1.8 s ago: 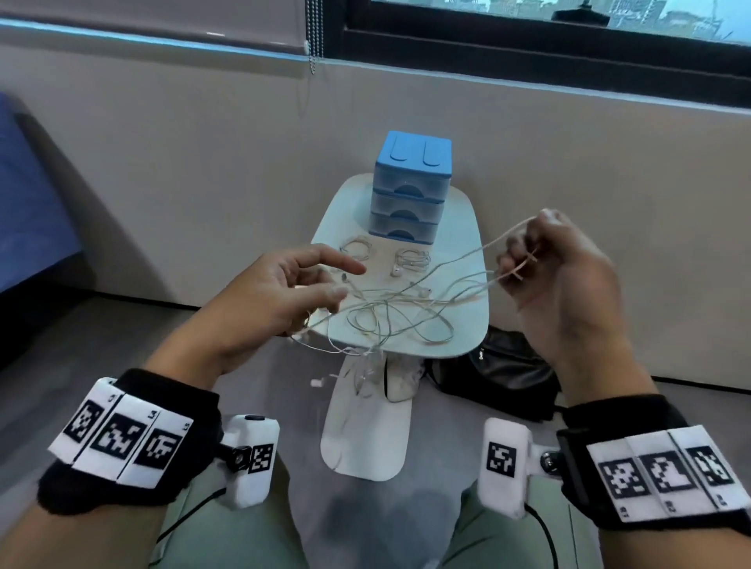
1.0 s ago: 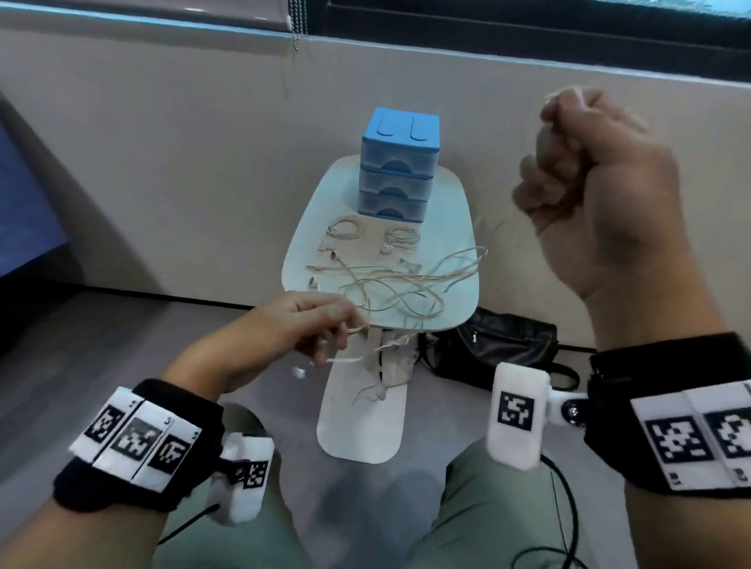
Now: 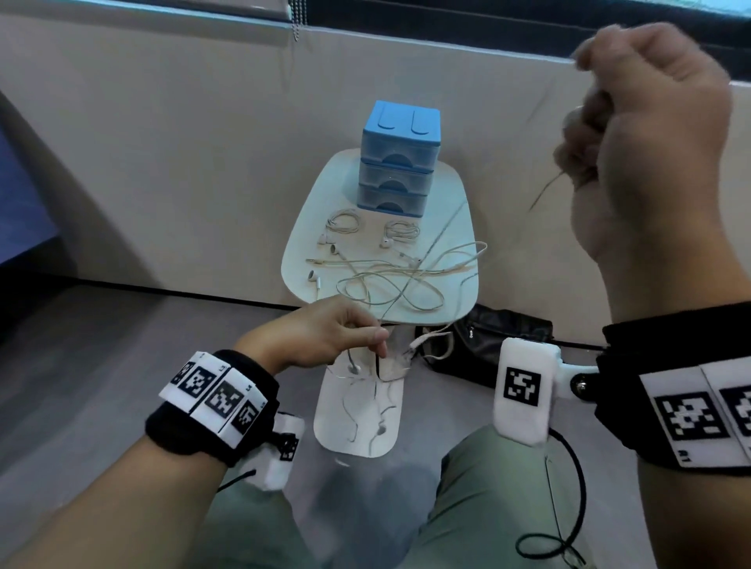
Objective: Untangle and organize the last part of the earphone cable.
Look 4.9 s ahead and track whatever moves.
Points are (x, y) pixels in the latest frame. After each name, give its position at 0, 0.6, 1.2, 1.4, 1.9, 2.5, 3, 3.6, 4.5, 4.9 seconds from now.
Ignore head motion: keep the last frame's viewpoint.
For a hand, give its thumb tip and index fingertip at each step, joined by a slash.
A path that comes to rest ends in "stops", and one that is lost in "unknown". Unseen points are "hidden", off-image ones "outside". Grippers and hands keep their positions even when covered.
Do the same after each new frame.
white wired earphones: (428, 252) (449, 234) (416, 267) (423, 265) (432, 230) (462, 220) (467, 206) (462, 217) (413, 255) (397, 306)
left hand: (389, 333)/(384, 357) (429, 342)/(427, 300) (412, 303)/(437, 272) (419, 290)/(445, 262) (426, 275)/(421, 250) (427, 298)/(443, 265) (474, 189)/(494, 203) (447, 227)/(444, 270) (406, 226)/(372, 271) (413, 267)/(396, 296)
right hand: (602, 51)/(586, 69) (533, 86)/(514, 109) (470, 177)/(455, 219) (440, 220)/(436, 240) (470, 137)/(455, 163) outside/(522, 47) (533, 44)/(498, 77) (574, 103)/(554, 112) (511, 344)/(510, 344) (400, 282)/(380, 269)

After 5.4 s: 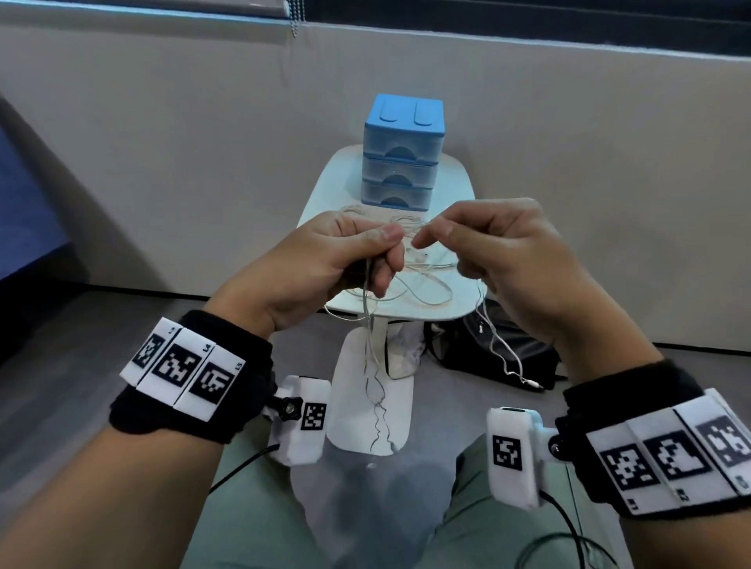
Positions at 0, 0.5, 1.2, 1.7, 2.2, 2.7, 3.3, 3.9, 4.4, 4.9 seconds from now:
white wired earphones: (406, 241) (455, 241) (377, 281) (396, 253) (465, 239) (467, 244) (394, 283) (384, 287) (374, 287) (399, 299)
left hand: (398, 231)/(398, 270) (397, 266)/(393, 303) (391, 221)/(403, 253) (356, 221)/(362, 248) (361, 220)/(364, 251) (358, 221)/(362, 256) (347, 182)/(358, 219) (364, 205)/(372, 241) (361, 194)/(369, 231) (416, 218)/(407, 257)
right hand: (441, 222)/(432, 245) (597, 184)/(586, 194) (382, 293)/(379, 301) (452, 250)/(459, 264) (565, 204)/(589, 256) (570, 202)/(594, 269) (438, 328)/(473, 354) (418, 281)/(419, 297) (427, 332)/(442, 348) (409, 280)/(400, 266)

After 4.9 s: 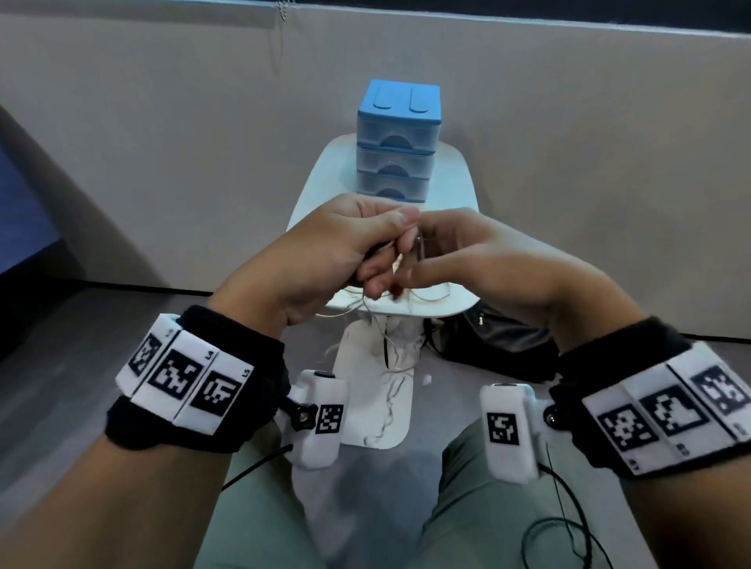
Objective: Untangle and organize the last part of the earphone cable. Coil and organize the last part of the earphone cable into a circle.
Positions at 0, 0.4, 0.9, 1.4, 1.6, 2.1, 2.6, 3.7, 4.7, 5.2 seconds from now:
white wired earphones: (393, 299) (444, 191) (529, 41) (580, 11) (587, 9) (498, 50) (465, 42) (466, 81) (398, 98) (359, 114)
left hand: (410, 213)/(400, 255) (419, 212)/(399, 257) (423, 141)/(401, 189) (396, 173)/(402, 219) (396, 232)/(402, 270) (418, 86)/(412, 143) (418, 37)/(390, 98) (399, 140)/(399, 174) (389, 86)/(420, 110) (357, 38)/(392, 50)
right hand: (403, 279)/(394, 264) (496, 136)/(494, 168) outside outside outside outside/(584, 47) (521, 32)/(544, 71) (559, 9)/(533, 51) (423, 65)/(422, 96) (389, 192)/(406, 222)

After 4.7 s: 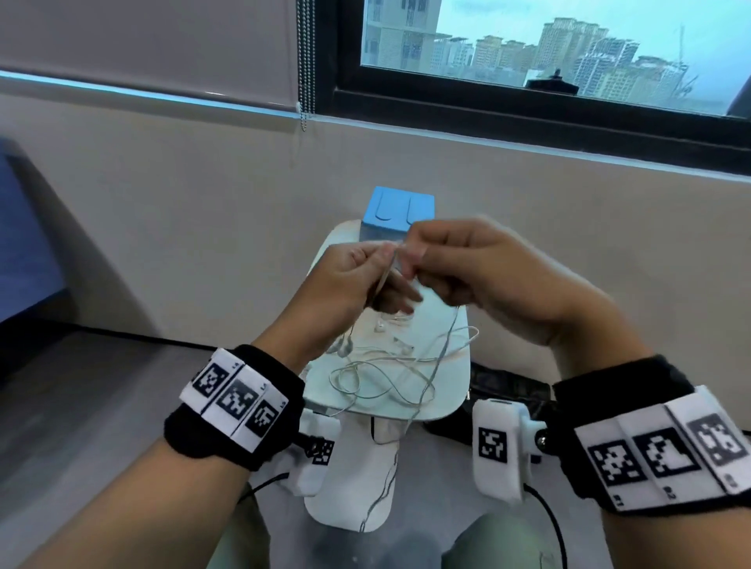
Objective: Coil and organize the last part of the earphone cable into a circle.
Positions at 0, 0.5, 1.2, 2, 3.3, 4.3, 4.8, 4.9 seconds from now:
white wired earphones: (393, 264) (360, 266) (374, 272) (385, 271) (344, 336) (403, 310) stops
left hand: (387, 246)/(411, 265) (363, 213)/(391, 217) (378, 232)/(404, 224) (384, 236)/(402, 232) (416, 239)/(413, 318) (400, 288)/(402, 286) (395, 280)/(395, 284) (397, 280)/(397, 284)
right hand: (413, 252)/(411, 277) (381, 329)/(394, 357) (395, 314)/(411, 343) (397, 322)/(412, 353) (363, 314)/(371, 311) (420, 290)/(410, 285) (404, 294)/(407, 270) (406, 292)/(399, 271)

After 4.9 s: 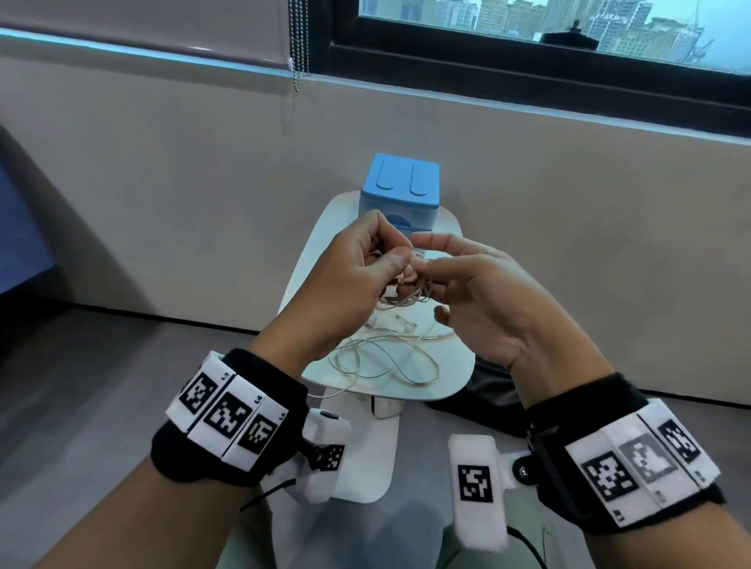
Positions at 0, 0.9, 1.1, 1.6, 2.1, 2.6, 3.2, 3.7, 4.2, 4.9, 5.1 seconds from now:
white wired earphones: (402, 284) (401, 282) (404, 279) (398, 279) (393, 280) (397, 281) (398, 276) (393, 280) (401, 276) (427, 293) (456, 273)
left hand: (402, 253)/(402, 257) (419, 257)/(408, 265) (410, 250)/(409, 257) (400, 247)/(408, 245) (405, 247)/(409, 251) (408, 247)/(402, 267) (406, 241)/(401, 249) (409, 258)/(422, 261) (393, 249)/(399, 251) (392, 300)/(400, 284) (390, 346)/(390, 317)
right hand: (413, 266)/(404, 243) (429, 250)/(421, 254) (415, 257)/(414, 254) (409, 258)/(429, 232) (405, 267)/(412, 231) (431, 251)/(408, 242) (418, 254)/(416, 255) (408, 274)/(427, 241) (432, 273)/(410, 244) (443, 288)/(446, 288) (473, 271)/(477, 268)

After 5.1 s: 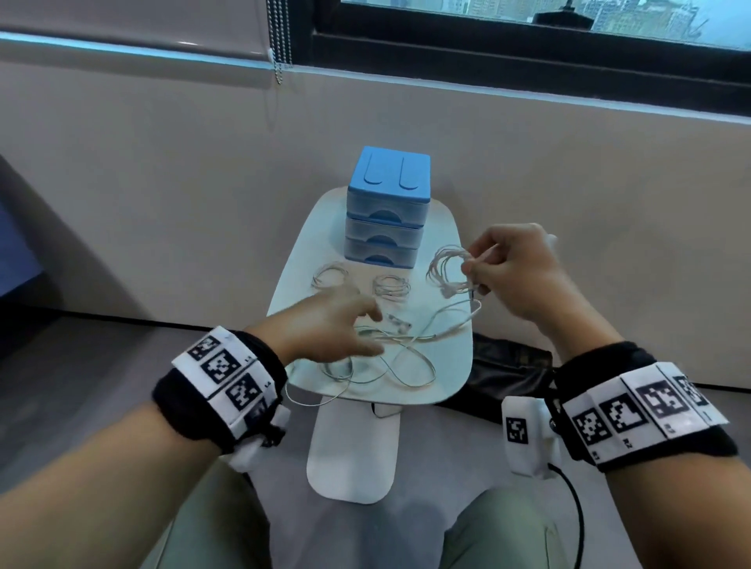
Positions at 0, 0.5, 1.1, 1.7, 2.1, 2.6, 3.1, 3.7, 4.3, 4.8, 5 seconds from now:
white wired earphones: (449, 270) (455, 255) (436, 320) (439, 328) stops
beige flat-cable earphones: (393, 348) (402, 357) (356, 223) (378, 284) (330, 440) hidden (413, 479) (421, 397) (352, 379) (337, 353) (330, 403)
left hand: (382, 349)/(382, 318) (369, 359)/(364, 363) (379, 214)/(375, 217) (401, 230)/(394, 264) (358, 330)/(369, 337) (390, 316)/(415, 355) (347, 323)/(342, 367) (320, 318)/(319, 351) (363, 294)/(404, 287) (343, 255)/(382, 255) (314, 261)/(333, 252)
right hand: (467, 267)/(470, 264) (470, 254)/(476, 256) (446, 325)/(458, 333) (415, 292)/(397, 257) (437, 299)/(426, 312) (440, 274)/(442, 302) (509, 244)/(499, 297) (520, 277)/(544, 309) (398, 349)/(386, 308) (392, 332)/(389, 364) (368, 384)/(369, 418)

